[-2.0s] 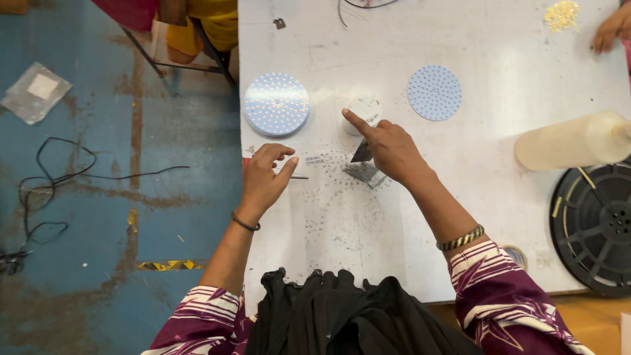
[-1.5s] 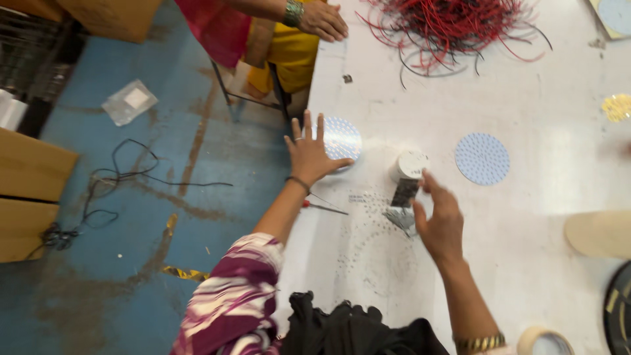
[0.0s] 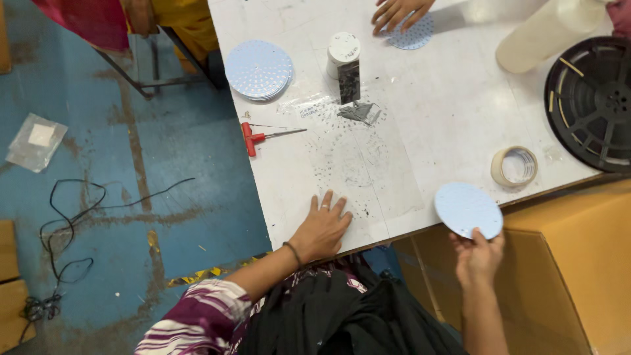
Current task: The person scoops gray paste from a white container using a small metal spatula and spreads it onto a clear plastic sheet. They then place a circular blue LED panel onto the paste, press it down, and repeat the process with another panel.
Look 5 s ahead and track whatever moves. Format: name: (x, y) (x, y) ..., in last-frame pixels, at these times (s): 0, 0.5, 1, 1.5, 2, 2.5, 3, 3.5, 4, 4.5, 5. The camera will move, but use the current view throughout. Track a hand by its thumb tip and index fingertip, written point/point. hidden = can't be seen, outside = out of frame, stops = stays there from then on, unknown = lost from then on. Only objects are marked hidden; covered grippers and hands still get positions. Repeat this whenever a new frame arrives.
round blue LED panel: (468, 211) (448, 222) (403, 206) (373, 180) (369, 171) (367, 170) (366, 167) (364, 167) (362, 165) stops
clear plastic stencil sheet: (359, 158) (341, 135) (350, 140) (359, 169) (358, 165) (357, 168) stops
left hand: (335, 235)/(347, 210) (343, 195)/(345, 190) (356, 194)/(362, 186) (340, 228)/(348, 219) (338, 231)/(348, 219) (344, 233)/(352, 218) (347, 237)/(356, 218) (345, 237)/(353, 221) (344, 238)/(352, 221) unknown
right hand: (475, 229)/(492, 216) (467, 243)/(471, 236) (426, 217)/(427, 213) (396, 188)/(402, 173) (389, 199)/(403, 172) (383, 197)/(392, 171) (383, 194)/(395, 169) (384, 190)/(402, 158) (384, 186)/(386, 165) (383, 185)/(382, 159) (381, 185)/(397, 159)

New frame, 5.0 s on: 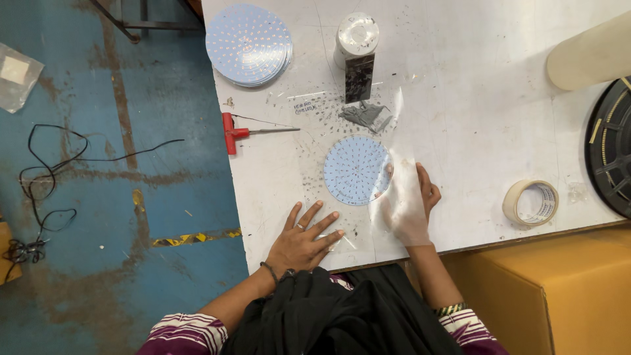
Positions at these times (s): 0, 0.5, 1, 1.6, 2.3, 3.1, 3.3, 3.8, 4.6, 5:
right hand: (381, 195)/(404, 167) (381, 192)/(393, 170) stops

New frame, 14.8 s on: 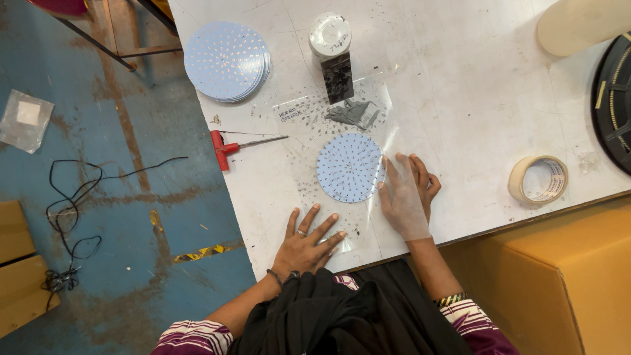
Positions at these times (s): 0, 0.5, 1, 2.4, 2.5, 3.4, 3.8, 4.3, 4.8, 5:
flat metal spatula: (337, 78) (337, 78) (337, 78) (337, 78) (337, 78) (330, 64) (338, 75) (343, 59) (364, 72) (358, 78)
left hand: (335, 251)/(343, 234) (335, 251)/(344, 235) (335, 246)/(344, 231) (374, 250)/(362, 214) (380, 243)/(358, 212) (399, 232)/(370, 199) (399, 228)/(371, 195) stops
right hand: (381, 185)/(387, 161) (382, 186)/(387, 161) (384, 184)/(390, 158) (470, 254)/(473, 230) (453, 247)/(452, 223) (332, 62)/outside (344, 72)/(334, 69) (349, 56)/(340, 59) (373, 65)/(359, 67) (366, 71)/(354, 69)

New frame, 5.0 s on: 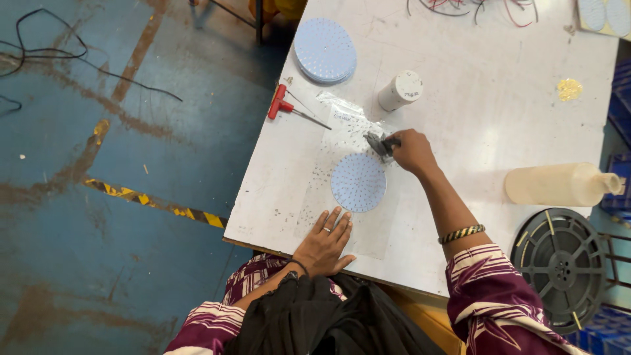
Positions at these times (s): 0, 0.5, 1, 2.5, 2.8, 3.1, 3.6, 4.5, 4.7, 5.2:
flat metal spatula: (387, 145) (368, 152) (337, 188) (356, 161) (368, 168) (370, 197) (363, 159) (358, 158) (360, 179) (370, 194)
right hand: (397, 145)/(389, 139) (379, 157)/(366, 150) (344, 193)/(336, 188) (375, 165)/(357, 163) (389, 171)/(368, 169) (382, 208)/(369, 198) (378, 172)/(364, 162) (377, 164)/(360, 161) (380, 186)/(361, 181) (390, 198)/(367, 193)

